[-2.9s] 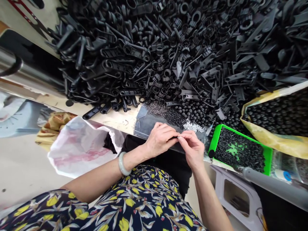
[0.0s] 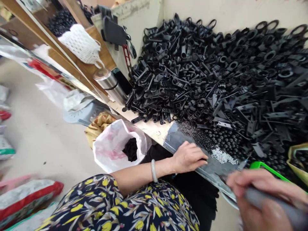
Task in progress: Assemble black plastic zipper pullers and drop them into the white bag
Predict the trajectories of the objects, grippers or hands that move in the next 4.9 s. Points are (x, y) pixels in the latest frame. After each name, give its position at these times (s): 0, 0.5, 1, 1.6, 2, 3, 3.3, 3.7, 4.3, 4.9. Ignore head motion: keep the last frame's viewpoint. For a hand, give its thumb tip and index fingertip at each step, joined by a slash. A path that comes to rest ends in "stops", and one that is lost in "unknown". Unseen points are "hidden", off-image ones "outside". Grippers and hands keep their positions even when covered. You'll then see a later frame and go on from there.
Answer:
left hand: (209, 165)/(206, 161) (137, 142)/(139, 137) (190, 140)/(186, 143) (185, 136)/(183, 138) (187, 136)/(186, 136) (186, 137)/(184, 142) (185, 135)/(182, 141) (192, 139)/(187, 144) (200, 144)/(193, 151) (201, 147)/(197, 154)

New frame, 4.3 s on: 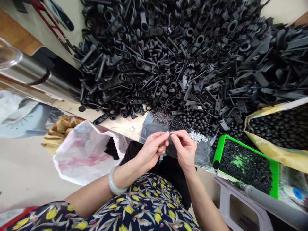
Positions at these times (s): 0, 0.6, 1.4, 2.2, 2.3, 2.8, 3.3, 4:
black plastic zipper puller: hidden hidden hidden hidden hidden (157, 129) (160, 131) (161, 141)
left hand: (172, 133)/(167, 140) (173, 136)/(171, 142) (171, 138)/(171, 143) (145, 108)/(143, 110) (139, 102)/(137, 104) (151, 133)/(151, 137) (158, 137)/(159, 127) (167, 146)/(164, 140)
right hand: (173, 136)/(171, 136) (174, 137)/(172, 137) (174, 141)/(170, 139) (171, 138)/(169, 135) (169, 139)/(167, 136) (168, 141)/(167, 140) (170, 137)/(169, 136) (169, 146)/(168, 145)

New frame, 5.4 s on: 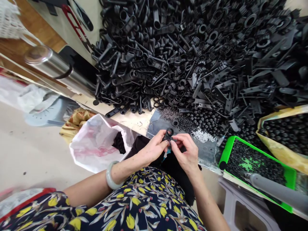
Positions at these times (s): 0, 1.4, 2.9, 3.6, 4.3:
left hand: (170, 141)/(172, 135) (168, 143)/(171, 131) (168, 141)/(171, 131) (166, 143)/(170, 132) (166, 146)/(169, 135)
right hand: (173, 142)/(172, 139) (171, 140)/(169, 136) (170, 138)/(168, 135) (170, 137)/(168, 137) (171, 146)/(163, 140)

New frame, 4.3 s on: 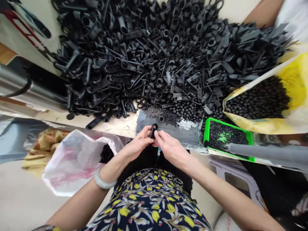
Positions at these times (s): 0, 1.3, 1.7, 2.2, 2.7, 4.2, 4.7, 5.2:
black plastic zipper puller: (154, 131) (159, 128) (159, 128) (163, 130) (163, 134) (163, 138) (161, 127) (171, 131)
left hand: (157, 141)/(157, 130) (161, 128)/(161, 122) (163, 128)/(163, 126) (163, 131)/(166, 129) (165, 141)/(170, 133) (166, 147)/(167, 137) (161, 128)/(164, 124) (189, 114)/(187, 116)
right hand: (161, 140)/(153, 136) (163, 132)/(163, 129) (163, 132)/(162, 131) (162, 132)/(162, 128) (162, 136)/(160, 128) (158, 143)/(154, 132) (170, 132)/(165, 129) (177, 137)/(174, 131)

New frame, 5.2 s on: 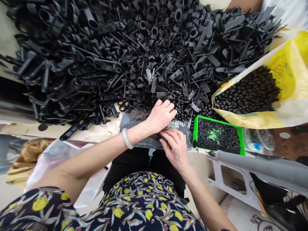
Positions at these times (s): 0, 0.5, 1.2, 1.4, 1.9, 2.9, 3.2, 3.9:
gray electric screwdriver: (264, 167) (264, 167) (264, 167) (264, 167) (264, 167) (264, 167) (281, 178) (187, 146)
left hand: (173, 114)/(172, 115) (173, 113)/(171, 116) (160, 138)/(163, 135) (159, 137)/(162, 132) (159, 137)/(161, 135) stops
right hand: (162, 140)/(159, 133) (170, 132)/(168, 131) (170, 131)/(169, 133) (168, 133)/(167, 135) (166, 133)/(165, 135) (194, 161)/(191, 159) (247, 157)/(264, 144) (183, 134)/(179, 130)

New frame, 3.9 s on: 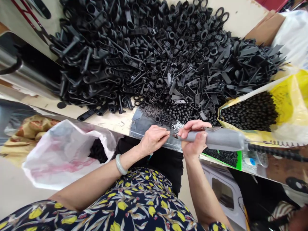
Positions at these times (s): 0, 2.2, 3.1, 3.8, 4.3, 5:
gray electric screwdriver: (216, 138) hidden (229, 151) stops
black plastic zipper puller: (169, 133) (113, 142) hidden hidden hidden hidden
black plastic zipper puller: hidden hidden (133, 104) (141, 122) (138, 122) hidden
left hand: (169, 136)/(170, 135) (114, 143)/(117, 138) (137, 109)/(137, 105) (133, 120)/(134, 123) (130, 122)/(131, 129) (153, 119)/(152, 122)
right hand: (202, 132)/(195, 130) (171, 134)/(174, 121) (157, 117)/(153, 113) (165, 126)/(162, 125) (163, 125)/(161, 126) (163, 124)/(163, 123)

